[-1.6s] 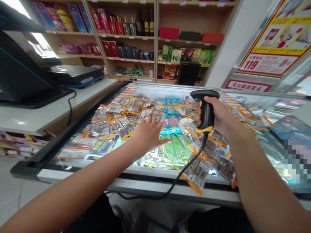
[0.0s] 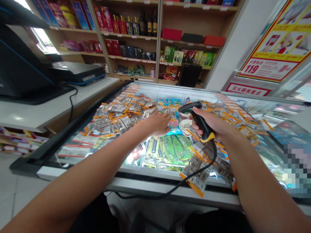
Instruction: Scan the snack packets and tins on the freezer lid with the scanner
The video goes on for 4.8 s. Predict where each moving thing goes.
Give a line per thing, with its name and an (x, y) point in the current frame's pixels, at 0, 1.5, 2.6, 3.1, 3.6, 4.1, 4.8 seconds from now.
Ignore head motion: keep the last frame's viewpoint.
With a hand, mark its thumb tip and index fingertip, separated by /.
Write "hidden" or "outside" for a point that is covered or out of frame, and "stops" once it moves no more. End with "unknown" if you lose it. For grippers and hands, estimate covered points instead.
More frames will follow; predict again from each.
black and yellow barcode scanner: (199, 120) (209, 116) (219, 111) (216, 107) (217, 108) (199, 123) (202, 116)
orange-edged clear snack packet: hidden (174, 122) (154, 113) hidden hidden hidden hidden
orange-edged clear snack packet: hidden hidden hidden (190, 136) (173, 119) (176, 123) (163, 118)
left hand: (170, 127)/(170, 120) (189, 151)/(180, 128) (170, 130)/(161, 127) (189, 144)/(191, 133) (175, 124)/(178, 116) (192, 157)/(182, 129) (183, 138)/(171, 119)
right hand: (192, 108)/(192, 119) (203, 103)/(201, 114) (215, 99)/(214, 111) (217, 91)/(207, 104) (219, 91)/(209, 104) (192, 110)/(190, 122) (201, 103)/(193, 114)

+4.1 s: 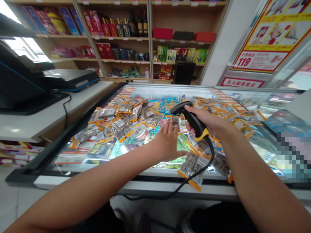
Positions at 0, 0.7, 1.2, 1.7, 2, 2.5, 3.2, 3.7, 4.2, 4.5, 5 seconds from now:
black and yellow barcode scanner: (192, 119) (195, 112) (203, 109) (195, 117) (195, 117) (209, 105) (203, 111) (194, 117) (203, 110) (209, 105) (197, 121)
orange-edged clear snack packet: (171, 122) (157, 117) hidden hidden hidden hidden hidden hidden hidden hidden hidden
orange-edged clear snack packet: hidden hidden (174, 110) (175, 115) (175, 114) (166, 108) (161, 108) (161, 108) (161, 108) (161, 108) hidden
orange-edged clear snack packet: (199, 146) (199, 146) (199, 146) (199, 146) (199, 146) (199, 146) (176, 121) (173, 120) (163, 119) (163, 119) hidden
orange-edged clear snack packet: (193, 170) (193, 170) (193, 170) (193, 170) (193, 170) (193, 170) (193, 170) (193, 170) (196, 174) (183, 136) (165, 118)
left hand: (189, 154)/(177, 127) (178, 136)/(166, 118) (181, 119)/(178, 112) (188, 132)/(181, 119) (188, 132)/(181, 120) (179, 126)/(176, 119) (185, 147)/(182, 126) (186, 145)/(180, 124) (189, 167)/(200, 168) (180, 149)/(187, 138) (167, 123)/(172, 116)
right hand: (184, 107)/(183, 119) (192, 99)/(185, 111) (201, 96)/(192, 106) (189, 107)/(188, 118) (188, 107)/(188, 119) (210, 91)/(204, 103) (197, 99)/(194, 111) (187, 106)/(186, 117) unknown

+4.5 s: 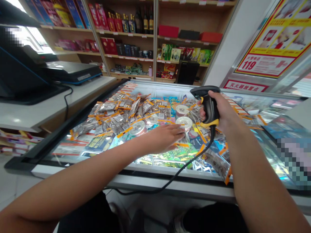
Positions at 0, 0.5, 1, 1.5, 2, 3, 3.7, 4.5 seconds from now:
black and yellow barcode scanner: (209, 105) (196, 120) (197, 121) (198, 121) (211, 105) (198, 121) (199, 119) (201, 117)
orange-edged clear snack packet: (181, 135) (165, 116) (164, 117) (165, 116) (161, 108) hidden hidden hidden
orange-edged clear snack packet: (219, 165) (219, 165) (219, 165) (219, 165) (219, 165) (169, 118) (154, 110) hidden
left hand: (177, 147)/(185, 137) (167, 121)/(172, 114) (166, 120)/(171, 114) (165, 120)/(171, 113) (165, 123)/(172, 113) (173, 135)/(175, 121) (169, 129)/(162, 119) (182, 139)/(178, 120)
right hand: (208, 93)/(200, 103) (187, 108)/(186, 121) (188, 108)/(188, 124) (188, 108)/(191, 124) (210, 90)/(200, 102) (189, 109)/(189, 122) unknown

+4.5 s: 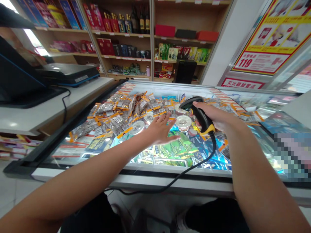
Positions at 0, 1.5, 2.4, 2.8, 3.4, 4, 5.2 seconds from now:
black and yellow barcode scanner: (200, 115) (216, 98) (204, 116) (202, 117) (212, 106) (202, 110) (208, 122)
orange-edged clear snack packet: hidden (194, 104) (177, 111) (173, 111) (163, 110) hidden hidden
left hand: (182, 137)/(177, 119) (197, 109)/(194, 99) (181, 128)/(183, 116) (180, 129)/(177, 119) (178, 126)/(169, 118) (194, 144)/(196, 127) unknown
right hand: (192, 102)/(190, 115) (220, 83)/(204, 95) (196, 105)/(196, 116) (194, 107)/(194, 118) (208, 96)/(207, 106) (197, 99)/(195, 113) (194, 111)/(196, 120)

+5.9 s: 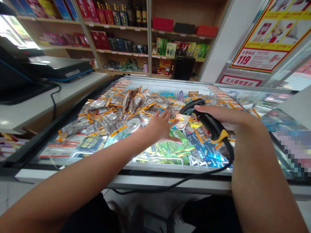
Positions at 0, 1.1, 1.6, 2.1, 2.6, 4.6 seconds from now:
orange-edged clear snack packet: hidden (179, 118) (172, 113) (172, 114) (173, 114) (176, 127)

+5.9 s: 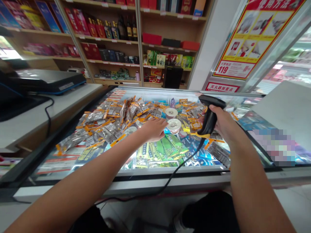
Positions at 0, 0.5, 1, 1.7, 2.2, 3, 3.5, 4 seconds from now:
black and yellow barcode scanner: (210, 115) (210, 147) (181, 115) (183, 122) (183, 124) (185, 119) (190, 112) hidden
orange-edged clear snack packet: hidden (177, 129) (167, 131) (169, 124) (169, 125) (169, 124) (159, 115) (136, 112)
left hand: (164, 133)/(169, 125) (172, 138)/(174, 131) (170, 141)/(172, 127) (176, 141)/(171, 125) (178, 144)/(175, 126) (179, 140)/(175, 126) (172, 122)/(166, 113) (155, 119)/(150, 111)
right hand: (208, 106)/(202, 113) (208, 135)/(203, 141) (180, 108)/(178, 111) (176, 112)/(176, 120) (176, 114)/(176, 124) (180, 109)/(177, 117) (190, 103)/(184, 109) unknown

